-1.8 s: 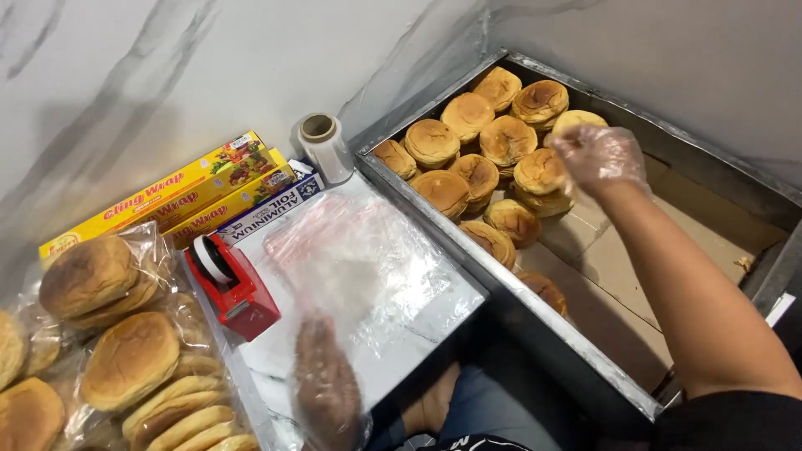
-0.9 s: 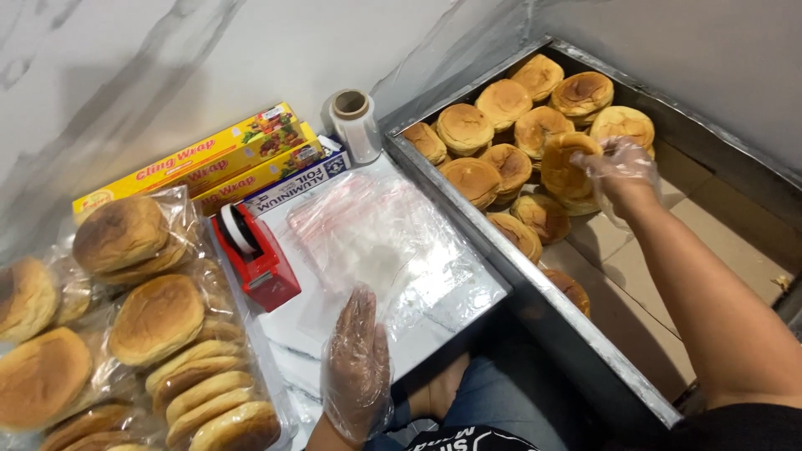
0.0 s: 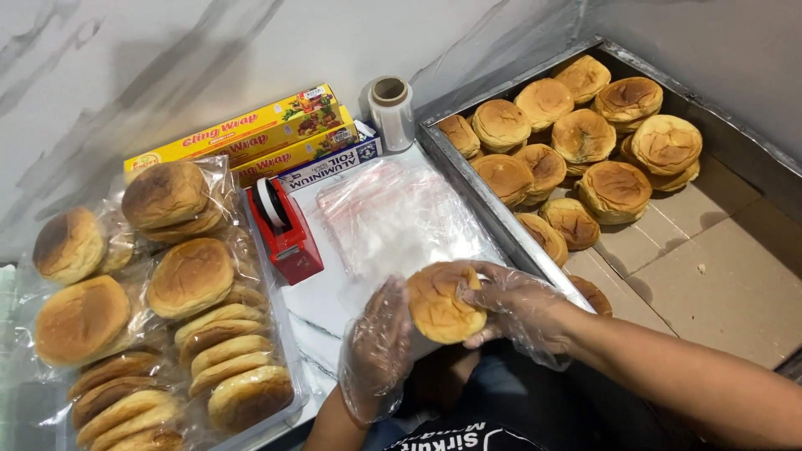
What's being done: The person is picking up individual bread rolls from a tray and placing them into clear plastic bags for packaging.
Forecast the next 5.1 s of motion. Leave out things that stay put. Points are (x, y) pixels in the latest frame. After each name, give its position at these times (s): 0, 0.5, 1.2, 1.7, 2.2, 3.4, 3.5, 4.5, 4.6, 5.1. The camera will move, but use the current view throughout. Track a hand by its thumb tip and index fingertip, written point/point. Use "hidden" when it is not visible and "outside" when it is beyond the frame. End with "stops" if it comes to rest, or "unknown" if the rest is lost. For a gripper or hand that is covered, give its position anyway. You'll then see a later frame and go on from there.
golden bread roll with creased top: (446, 302) (434, 276) (423, 302) (411, 316) (380, 296) (430, 325) (425, 318) (412, 312) (414, 317) (414, 328)
clear plastic bag: (401, 263) (423, 285) (431, 310) (427, 320) (391, 286) (424, 316) (420, 311) (415, 323) (415, 326) (414, 331)
left hand: (400, 317)/(399, 288) (462, 337)/(466, 306) (354, 337)/(323, 263) (406, 327)/(411, 308) (373, 309)/(385, 293) (374, 320)/(383, 309) (370, 323)/(380, 309) (383, 357)/(380, 348) (390, 368)/(383, 361) (380, 351)/(373, 370)
right hand: (467, 294)/(452, 278) (470, 292)/(462, 305) (457, 317)/(430, 309) (454, 312)/(442, 305) (473, 282)/(465, 237) (461, 299)/(437, 289) (459, 299)/(445, 289) (457, 316)/(453, 311) (449, 329)/(453, 324) (451, 317)/(461, 320)

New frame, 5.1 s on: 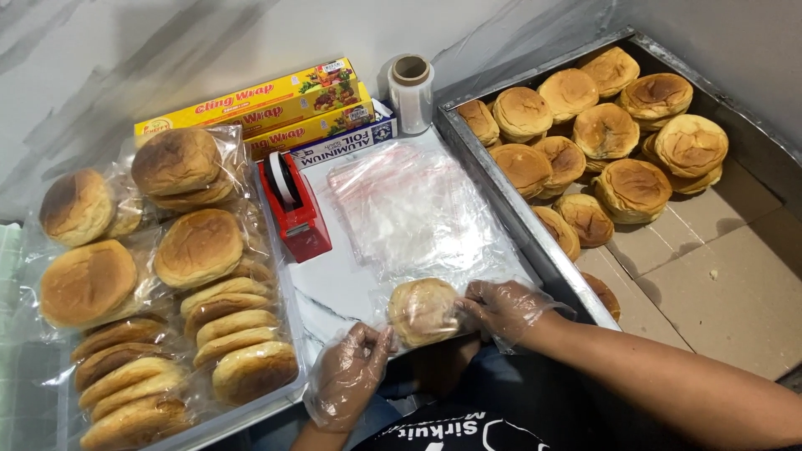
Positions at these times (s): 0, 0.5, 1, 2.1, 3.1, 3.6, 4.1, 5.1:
golden bread roll with creased top: (424, 312) (426, 313) (426, 312) (441, 258) (425, 316) (439, 327) (436, 328) (404, 296)
clear plastic bag: (424, 316) (426, 315) (426, 315) (441, 263) (426, 322) (439, 333) (437, 330) (405, 301)
left hand: (389, 333)/(381, 351) (390, 326)/(379, 341) (392, 325)/(379, 339) (386, 317)/(345, 274) (427, 313)/(439, 289) (439, 327)/(446, 299) (434, 325)/(437, 307) (399, 296)/(399, 274)
right hand: (461, 304)/(470, 308) (458, 303)/(466, 303) (454, 290)/(457, 297) (450, 284)/(427, 256) (446, 329)/(431, 320) (465, 289)/(446, 284) (486, 252)/(475, 247) (447, 326)/(438, 281)

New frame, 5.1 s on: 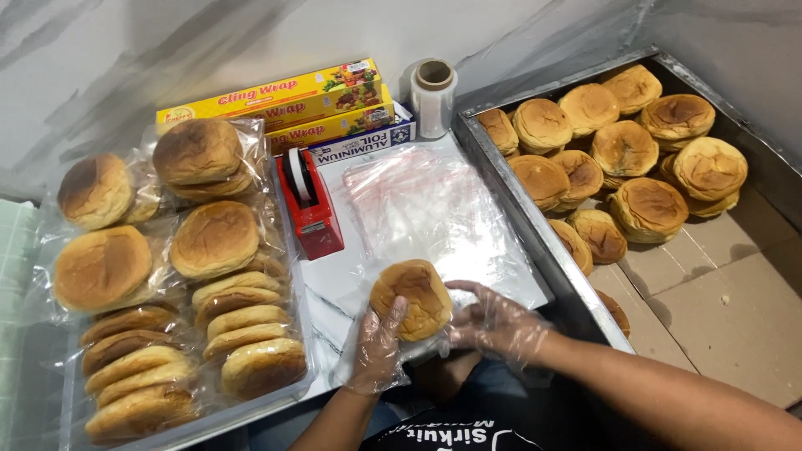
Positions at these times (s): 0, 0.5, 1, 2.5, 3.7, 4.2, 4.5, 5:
golden bread roll with creased top: (411, 299) (382, 300) (284, 317) (203, 240) stops
clear plastic bag: (411, 304) (382, 306) (280, 318) (210, 240) stops
left hand: (407, 299)/(408, 277) (340, 315)/(374, 275) (254, 393)/(265, 353) (186, 329)/(170, 283) (396, 261)/(365, 229) (399, 266)/(370, 230) (396, 271)/(364, 233) (396, 273)/(362, 235)
right hand: (453, 332)/(446, 286) (426, 326)/(416, 284) (411, 297)/(402, 273) (432, 257)/(424, 243) (458, 265)/(444, 232) (462, 262)/(443, 226) (456, 260)/(441, 237) (451, 256)/(445, 235)

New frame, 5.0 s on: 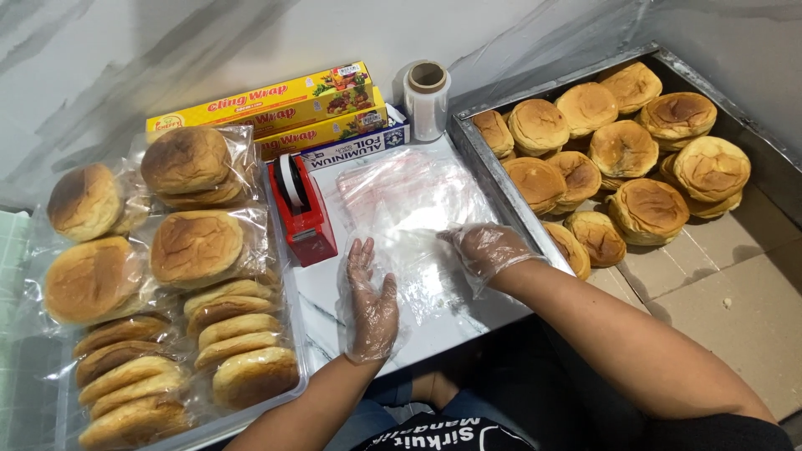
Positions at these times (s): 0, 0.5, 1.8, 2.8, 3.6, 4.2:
clear plastic bag: (420, 254) (421, 242) (476, 275) (513, 303) (495, 292) (499, 308)
left hand: (393, 279)/(358, 240) (395, 272)/(335, 237) (447, 292)/(443, 266) (512, 283)/(512, 280) (545, 314)/(545, 286) (492, 326)/(498, 306)
right hand: (448, 261)/(442, 240) (468, 209)/(453, 200) (525, 282)/(528, 248) (562, 294)/(550, 289) (496, 333)/(511, 328) (530, 336)/(501, 327)

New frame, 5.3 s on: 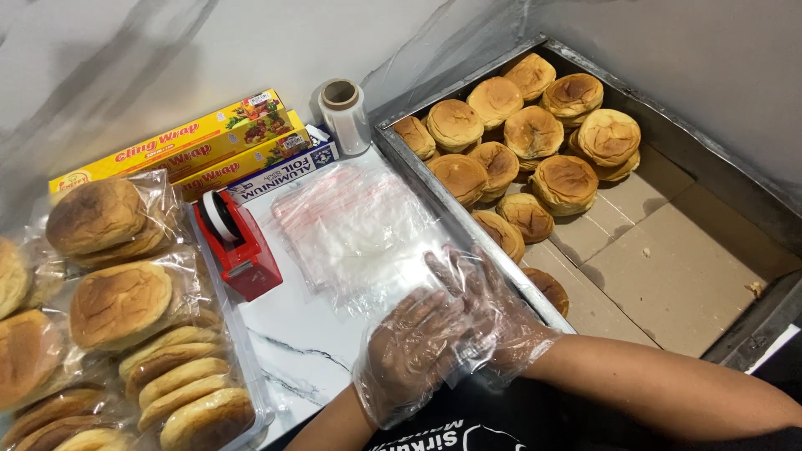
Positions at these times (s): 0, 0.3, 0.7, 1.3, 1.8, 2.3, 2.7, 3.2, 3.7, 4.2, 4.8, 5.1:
golden bread roll with browned top: (497, 236) (497, 236) (497, 236) (502, 227) (525, 210) (461, 268) (450, 251) (444, 247) (454, 252) (448, 263) (431, 267) (403, 246)
clear plastic bag: (426, 294) (410, 279) (372, 216) (368, 228) (373, 227) (392, 233) (417, 243) (449, 257) (464, 261) (463, 273) (452, 276) (427, 233)
left hand: (443, 324)/(448, 298) (415, 294)/(434, 279) (372, 253)/(371, 249) (379, 251)/(370, 247) (382, 250)/(374, 249) (392, 258)/(397, 244) (430, 289)/(438, 248) (440, 339)/(445, 271) (392, 246)/(357, 216) (412, 264)/(406, 243) (425, 274)/(424, 254) (406, 255)/(399, 237)
right hand: (453, 312)/(451, 295) (452, 328)/(430, 308) (536, 191)/(537, 179) (507, 238)/(516, 231) (537, 206)/(538, 195) (480, 261)/(479, 242) (477, 274)/(477, 240) (476, 280)/(465, 259) (474, 283)/(465, 246) (478, 263)/(466, 249) (476, 257)/(466, 227) (498, 229)/(511, 195)

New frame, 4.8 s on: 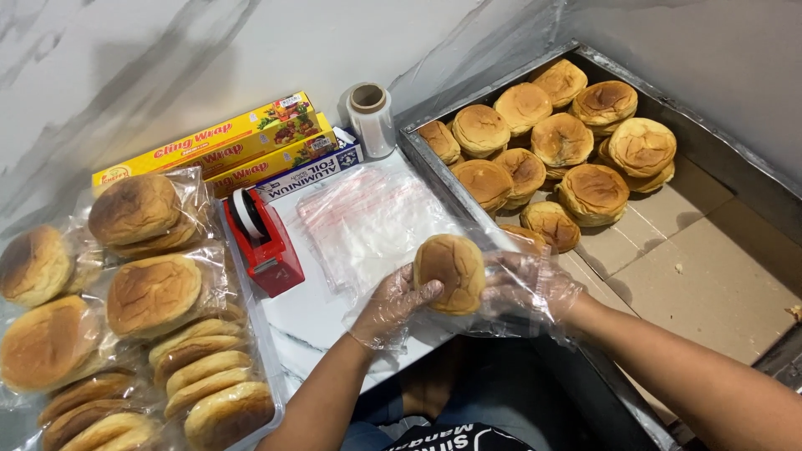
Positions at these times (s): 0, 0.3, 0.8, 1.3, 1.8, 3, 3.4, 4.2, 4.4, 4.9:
golden bread roll with browned top: (449, 274) (422, 252) (434, 261) (464, 289) (448, 277) (394, 307) (395, 307) (384, 309) (386, 306) (379, 337)
clear plastic bag: (470, 284) (446, 241) (455, 247) (461, 274) (444, 275) (399, 314) (398, 314) (386, 317) (386, 314) (377, 341)
left hand: (442, 281)/(442, 261) (424, 262)/(418, 243) (441, 264)/(428, 244) (424, 261)/(420, 241) (393, 261)/(405, 257) (359, 347)/(357, 350) (359, 336)/(355, 346) (353, 329)/(354, 347) (339, 319)/(342, 317) (371, 339)/(352, 301)
right hand: (495, 266)/(486, 235) (519, 240)/(534, 206) (484, 258)/(475, 231) (501, 242)/(483, 238) (493, 255)/(487, 248) (441, 300)/(442, 303) (433, 293)/(440, 293) (388, 355)/(372, 319) (389, 340)/(371, 301) (408, 322)/(389, 307)

